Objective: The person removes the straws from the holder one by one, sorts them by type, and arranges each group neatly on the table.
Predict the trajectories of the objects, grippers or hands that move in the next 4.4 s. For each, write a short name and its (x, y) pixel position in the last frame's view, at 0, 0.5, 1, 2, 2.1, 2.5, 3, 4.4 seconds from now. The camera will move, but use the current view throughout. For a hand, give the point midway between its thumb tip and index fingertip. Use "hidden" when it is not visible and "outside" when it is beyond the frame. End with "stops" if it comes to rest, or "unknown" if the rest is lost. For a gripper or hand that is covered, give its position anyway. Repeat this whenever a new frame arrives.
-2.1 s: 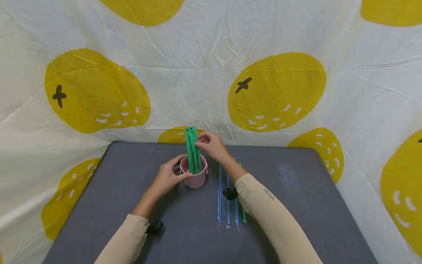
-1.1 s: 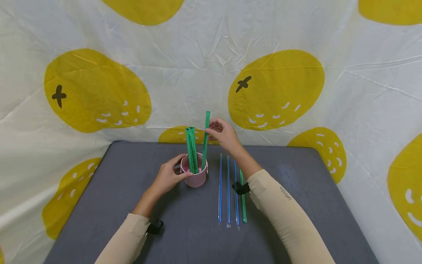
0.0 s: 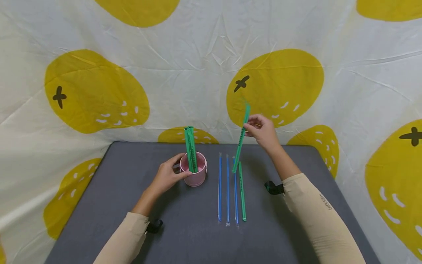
green wrapped straw: (241, 138) (249, 162) (250, 181) (247, 192) stops
right hand: (249, 122) (255, 144) (254, 163) (251, 174) (251, 175) (251, 175) (252, 173) (199, 144)

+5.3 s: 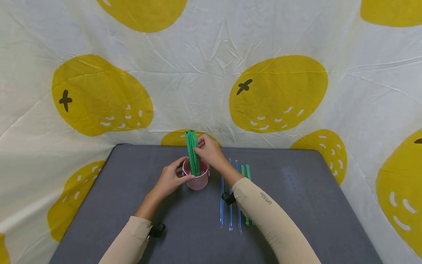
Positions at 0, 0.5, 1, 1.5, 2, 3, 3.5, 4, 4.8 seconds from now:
green wrapped straw: (196, 153) (199, 152) (203, 149) (209, 142) (226, 129) (258, 167) (259, 185) (258, 191) (256, 193)
right hand: (200, 146) (202, 144) (206, 140) (215, 127) (235, 113) (264, 149) (264, 167) (262, 173) (260, 176)

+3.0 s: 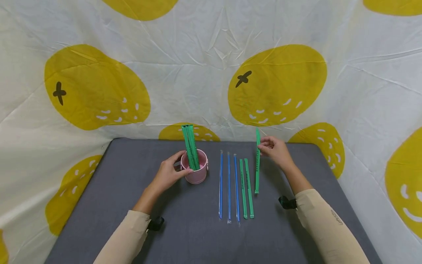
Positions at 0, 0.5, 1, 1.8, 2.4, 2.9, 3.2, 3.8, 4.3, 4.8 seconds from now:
green wrapped straw: (258, 161) (258, 180) (257, 185) (255, 188) stops
right hand: (263, 144) (263, 162) (261, 168) (259, 171) (259, 169) (244, 156) (226, 148) (200, 139) stops

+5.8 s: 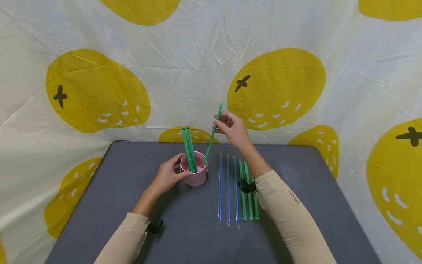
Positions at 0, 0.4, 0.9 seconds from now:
green wrapped straw: (213, 133) (231, 132) (247, 143)
right hand: (219, 120) (237, 118) (252, 126)

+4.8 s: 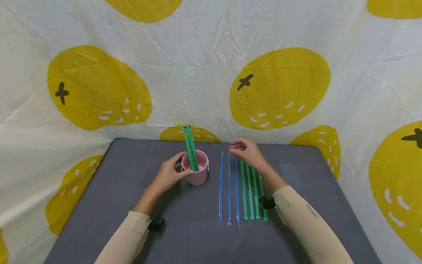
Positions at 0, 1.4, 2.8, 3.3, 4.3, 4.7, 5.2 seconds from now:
green wrapped straw: (193, 148) (193, 148) (226, 128) (247, 147) (271, 182) (271, 192) (268, 194)
right hand: (234, 148) (195, 142) (231, 118) (252, 135) (274, 165) (273, 175) (272, 179)

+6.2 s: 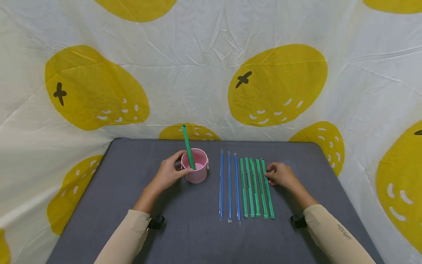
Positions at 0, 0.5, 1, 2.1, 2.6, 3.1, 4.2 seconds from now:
green wrapped straw: hidden hidden hidden hidden (188, 148) (196, 143) (236, 133)
right hand: (270, 174) (263, 160) (232, 146) (190, 137) (191, 139) (198, 130) (242, 114)

